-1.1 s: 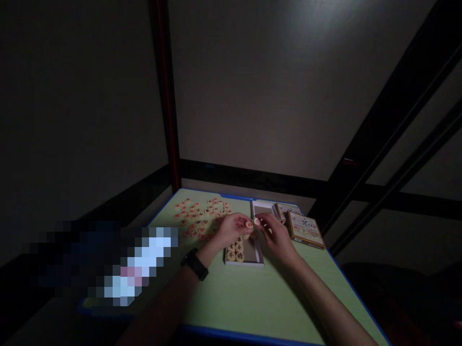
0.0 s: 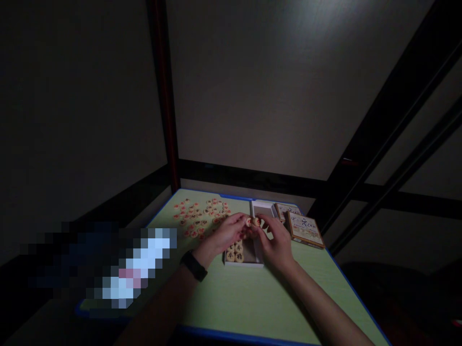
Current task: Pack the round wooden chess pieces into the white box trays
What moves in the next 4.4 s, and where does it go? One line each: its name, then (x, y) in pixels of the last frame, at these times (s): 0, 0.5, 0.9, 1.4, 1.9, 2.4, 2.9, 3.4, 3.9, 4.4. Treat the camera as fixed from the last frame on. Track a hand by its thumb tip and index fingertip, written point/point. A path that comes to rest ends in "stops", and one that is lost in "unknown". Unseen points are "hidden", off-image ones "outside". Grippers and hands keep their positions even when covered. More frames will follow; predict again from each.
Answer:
round wooden chess piece: (248, 222) (250, 226) (251, 228) (248, 236) (246, 242) stops
round wooden chess piece: (256, 222) (253, 225) (256, 227) hidden hidden hidden hidden hidden (252, 235) (252, 236)
left hand: (251, 219)/(249, 222) (253, 221)/(253, 222) (238, 206)/(237, 210) (234, 209)/(234, 212) (235, 212)/(236, 214) (235, 212)/(236, 214) (235, 212)/(237, 215) (234, 213)/(237, 215) (229, 224)/(233, 223) (219, 214)/(224, 213)
right hand: (257, 227)/(255, 218) (254, 229)/(248, 222) (252, 231)/(249, 224) (246, 243)/(240, 242) (248, 244)/(242, 238) (247, 246)/(241, 239) (251, 244)/(241, 239) (261, 237)/(251, 220) (260, 238)/(258, 237) (263, 235)/(256, 237)

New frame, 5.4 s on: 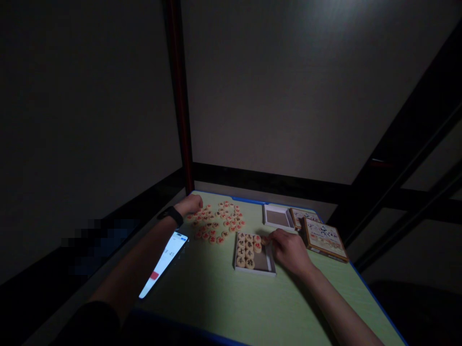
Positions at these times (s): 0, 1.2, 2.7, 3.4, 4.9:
round wooden chess piece: (263, 241) (264, 241) (271, 228) (269, 228) (265, 252)
round wooden chess piece: hidden hidden (258, 219) (265, 230) (265, 243)
left hand: (196, 211)/(201, 210) (211, 206)/(213, 203) (263, 226)/(261, 215) (270, 233)/(270, 227) (249, 219)/(252, 215)
right hand: (276, 243)/(267, 243) (276, 242)/(268, 244) (269, 230)/(269, 224) (265, 234)/(263, 225) (269, 247)/(266, 245)

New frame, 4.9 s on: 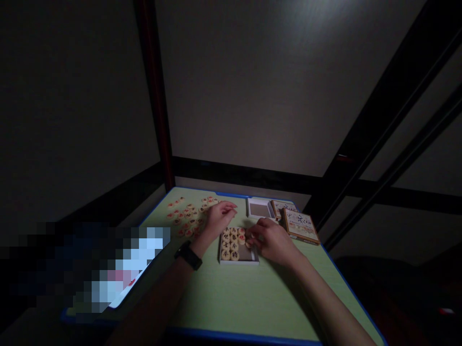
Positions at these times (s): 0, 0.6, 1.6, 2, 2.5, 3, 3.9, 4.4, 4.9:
left hand: (233, 213)/(236, 209) (235, 214)/(237, 210) (236, 214)/(238, 212) (222, 208)/(228, 204) (207, 209)/(211, 207) (215, 214)/(215, 215) (214, 218)/(213, 216) (204, 216)/(213, 213) (207, 215)/(208, 214)
right hand: (253, 238)/(250, 236) (251, 239)/(251, 239) (244, 245)/(245, 236) (251, 234)/(245, 231) (256, 230)/(251, 228) (227, 208)/(221, 204) (225, 210)/(218, 210) (222, 210)/(217, 210) unknown

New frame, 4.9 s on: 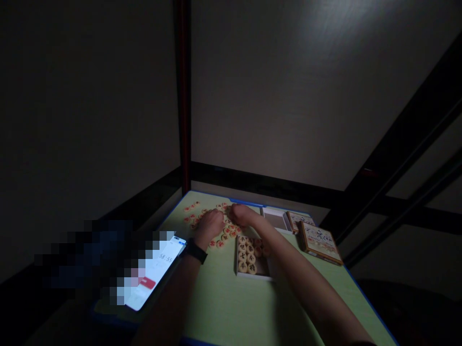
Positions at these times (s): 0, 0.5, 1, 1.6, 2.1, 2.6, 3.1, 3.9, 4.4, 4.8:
round wooden chess piece: hidden (257, 227) (263, 236) (267, 236) (268, 235) (268, 237) (270, 239) (260, 259) stops
round wooden chess piece: hidden (267, 231) (266, 235) (269, 235) (270, 235) (271, 238) (272, 239) hidden hidden hidden
left hand: (222, 222)/(223, 221) (264, 230)/(261, 225) (268, 228)/(261, 230) (271, 230)/(263, 231) (270, 231)/(264, 229) (271, 234)/(266, 230) (272, 234)/(266, 228) (252, 215)/(248, 213) (253, 217)/(249, 216) (254, 219)/(249, 217)

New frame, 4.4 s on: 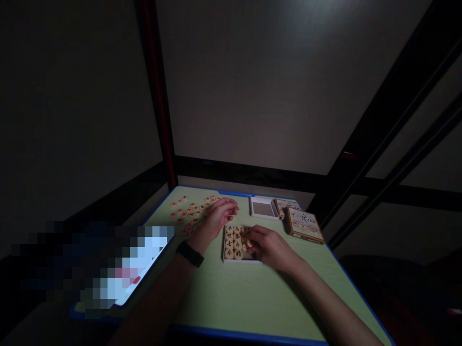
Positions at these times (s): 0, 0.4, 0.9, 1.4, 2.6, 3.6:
left hand: (237, 206)/(234, 205) (238, 207)/(235, 206) (239, 207)/(235, 206) (238, 207)/(235, 206) (230, 206)/(230, 207) (246, 260)/(239, 271)
right hand: (251, 247)/(242, 241) (246, 253)/(241, 243) (245, 252)/(240, 243) (248, 251)/(242, 237) (271, 233)/(255, 209) (250, 214)/(240, 214)

